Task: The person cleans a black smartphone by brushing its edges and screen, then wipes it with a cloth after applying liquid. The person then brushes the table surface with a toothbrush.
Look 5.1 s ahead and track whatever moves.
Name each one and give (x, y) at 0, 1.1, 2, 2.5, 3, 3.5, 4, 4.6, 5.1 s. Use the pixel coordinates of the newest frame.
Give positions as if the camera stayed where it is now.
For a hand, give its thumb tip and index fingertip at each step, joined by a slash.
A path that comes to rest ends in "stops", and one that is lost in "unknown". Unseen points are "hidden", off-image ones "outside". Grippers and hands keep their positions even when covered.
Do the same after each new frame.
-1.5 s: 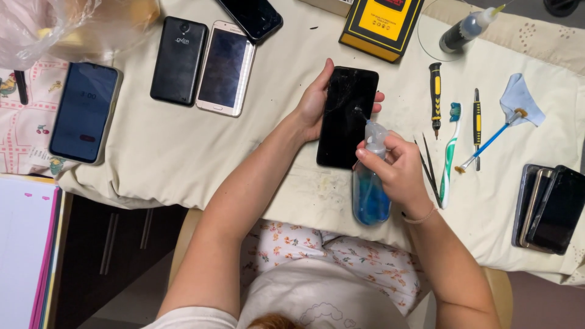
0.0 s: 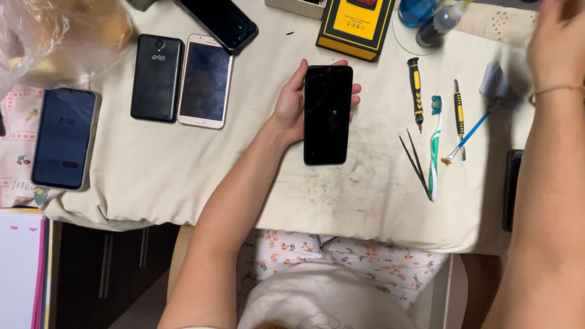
black smartphone with cracked screen: (327, 114) (328, 107) (326, 109) (322, 115) (315, 112) (314, 113) (315, 113) (321, 110) (315, 121)
light blue cleaning cloth: (498, 84) (334, 135) (333, 120) (328, 77) (323, 71) (301, 88) (306, 78) (312, 159) (321, 76)
left hand: (305, 58)/(346, 64) (306, 54)/(344, 62) (304, 61)/(341, 62) (303, 65)/(338, 73) (293, 53)/(341, 57) (294, 56)/(341, 57) (297, 57)/(342, 57) (303, 61)/(347, 62) (302, 64)/(332, 77)
right hand: (522, 30)/(519, 33) (329, 145)/(323, 140) (319, 140)/(313, 139) (319, 96)/(309, 86) (323, 83)/(308, 68) (316, 91)/(293, 80) (321, 90)/(297, 77) (311, 170)/(300, 162) (316, 100)/(299, 79)

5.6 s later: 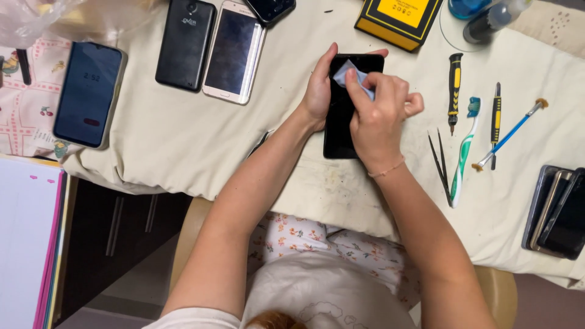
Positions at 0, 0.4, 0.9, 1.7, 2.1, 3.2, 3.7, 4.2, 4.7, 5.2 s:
black smartphone with cracked screen: (351, 106) (350, 106) (349, 109) (352, 105) (350, 108) (350, 105) (348, 102) (348, 102) (348, 100) (339, 101)
light blue cleaning cloth: (352, 78) (374, 73) (379, 65) (370, 116) (360, 84) (349, 99) (359, 136) (355, 94) (367, 145) (379, 138)
left hand: (337, 44)/(384, 53) (338, 47)/(385, 56) (341, 47)/(355, 75) (342, 45)/(389, 61) (338, 47)/(384, 58) (335, 49)/(378, 49) (334, 46)/(379, 47) (331, 45)/(375, 43) (332, 44)/(375, 47) (322, 43)/(367, 45)
right hand: (371, 92)/(349, 69) (388, 90)/(365, 67) (387, 83)/(368, 62) (363, 153)/(351, 123) (344, 130)/(341, 82) (337, 155)/(327, 103) (357, 180)/(343, 139) (339, 147)/(330, 96) (360, 183)/(350, 145) (389, 170)/(382, 135)

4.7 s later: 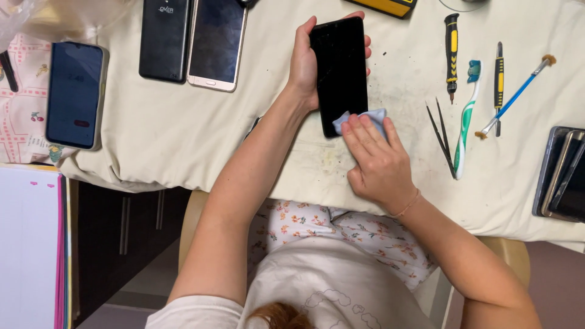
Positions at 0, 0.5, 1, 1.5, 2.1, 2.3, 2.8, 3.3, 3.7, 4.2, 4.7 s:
black smartphone with cracked screen: (340, 77) (330, 79) (375, 91) outside outside stops
light blue cleaning cloth: (361, 121) (374, 113) (405, 120) (439, 129) (414, 124) (408, 118) (567, 7) (580, 3) outside stops
green and white toothbrush: (466, 117) (466, 117) (466, 117) (466, 117) (466, 117) (466, 117) (466, 117) (466, 117) (463, 118) (511, 24) (494, 12)
left hand: (317, 17)/(363, 16) (306, 17)/(354, 14) (327, 40)/(388, 35) (398, 110)/(405, 103) (384, 119)/(384, 113) (389, 113)/(393, 107) (377, 87)/(368, 96) (380, 91)/(368, 100) (379, 96)/(375, 99) (376, 93)/(366, 102) (377, 93)/(370, 101)
right hand: (359, 162)/(345, 123) (388, 145)/(377, 109) (364, 135)/(456, 92) (575, 183)/outside (444, 148)/(494, 114) (395, 123)/(400, 104) (540, 38)/outside (509, 12)/outside (463, 116)/(475, 116) (516, 25)/(519, 36) (485, 10)/(501, 11)

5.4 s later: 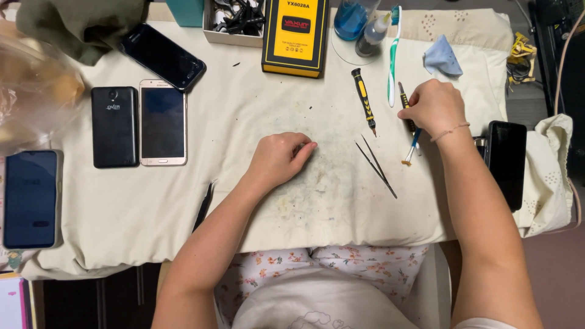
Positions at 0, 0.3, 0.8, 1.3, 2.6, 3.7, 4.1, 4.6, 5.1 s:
light blue cleaning cloth: (442, 57) (442, 57) (442, 57) (442, 57) (442, 57) (442, 57) (449, 41) (363, 75) (219, 14)
thin yellow and black pry tool: (408, 113) (412, 82) (402, 55) stops
blue double-ended brush: (417, 137) (417, 137) (417, 137) (424, 116) (411, 52) stops
black and yellow screwdriver: (364, 101) (364, 101) (364, 101) (364, 101) (421, 57) (422, 49) stops
straight dark tweezers: (377, 166) (377, 166) (377, 166) (377, 166) (377, 166) (434, 63) (429, 55) stops
left hand: (311, 145)/(309, 146) (310, 144)/(308, 148) (310, 143)/(308, 148) (308, 141)/(307, 146) (308, 141)/(306, 143) (308, 141)/(306, 145) (308, 142)/(306, 146) (320, 158)/(315, 160) (343, 229)/(327, 220)
right hand: (404, 111)/(411, 104) (407, 75)/(416, 70) (407, 48)/(414, 42) (417, 121)/(421, 123) (416, 70)/(421, 64) (431, 67)/(430, 62) (441, 50)/(448, 45) (376, 71)/(381, 63) (239, 31)/(244, 6)

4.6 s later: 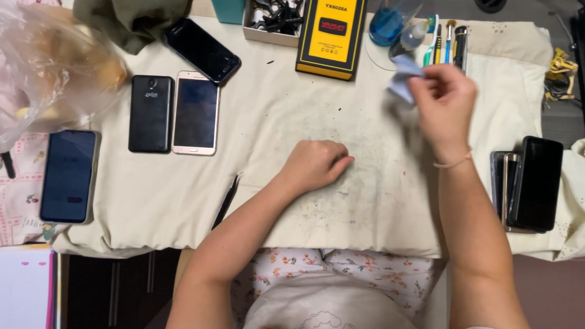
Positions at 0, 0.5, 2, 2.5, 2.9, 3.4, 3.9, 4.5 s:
light blue cleaning cloth: (405, 78) (273, 11) (281, 23) hidden hidden hidden hidden hidden
green and white toothbrush: (428, 50) (428, 50) (428, 61) (377, 133) (260, 221) (299, 220) (347, 216) (262, 303)
left hand: (348, 160)/(342, 161) (370, 230)/(352, 221) (376, 231)/(358, 228) (192, 171)/(165, 153) (115, 200)/(90, 190) (85, 211)/(89, 194) (84, 222)/(37, 240) (72, 246)/(81, 241)
right hand: (413, 76)/(419, 69) (280, 29)/(288, 6) (421, 89)/(429, 90) (394, 153)/(391, 134) (305, 222)/(283, 208) (331, 234)/(315, 224) (354, 243)/(345, 219) (301, 298)/(284, 284)

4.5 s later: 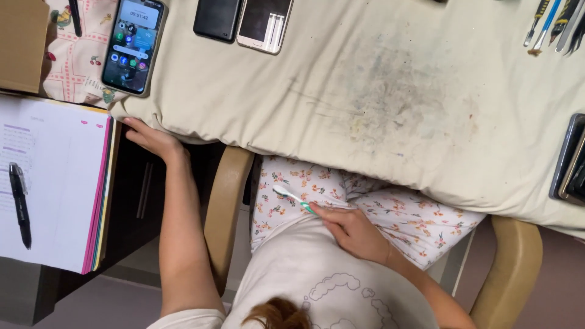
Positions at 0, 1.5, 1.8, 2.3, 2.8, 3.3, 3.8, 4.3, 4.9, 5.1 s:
green and white toothbrush: (303, 204) (288, 214) (378, 95) (306, 166) (334, 59) (324, 27) (318, 65) (283, 145) (331, 147) (288, 211)
left hand: (129, 115)/(134, 118) (120, 122)/(142, 126) (122, 122)/(143, 127) (125, 121)/(144, 126) (122, 122)/(143, 126) (122, 121)/(143, 126) (122, 122)/(144, 127) (120, 122)/(143, 126) (122, 125)/(143, 129) (124, 121)/(142, 124)
right hand: (336, 214)/(323, 198) (324, 220)/(307, 204) (385, 137)/(378, 104) (341, 196)/(323, 175) (363, 96)/(348, 78) (353, 51)/(336, 30) (340, 114)/(325, 94) (312, 184)/(298, 176) (352, 188)/(343, 168) (328, 223)/(311, 199)

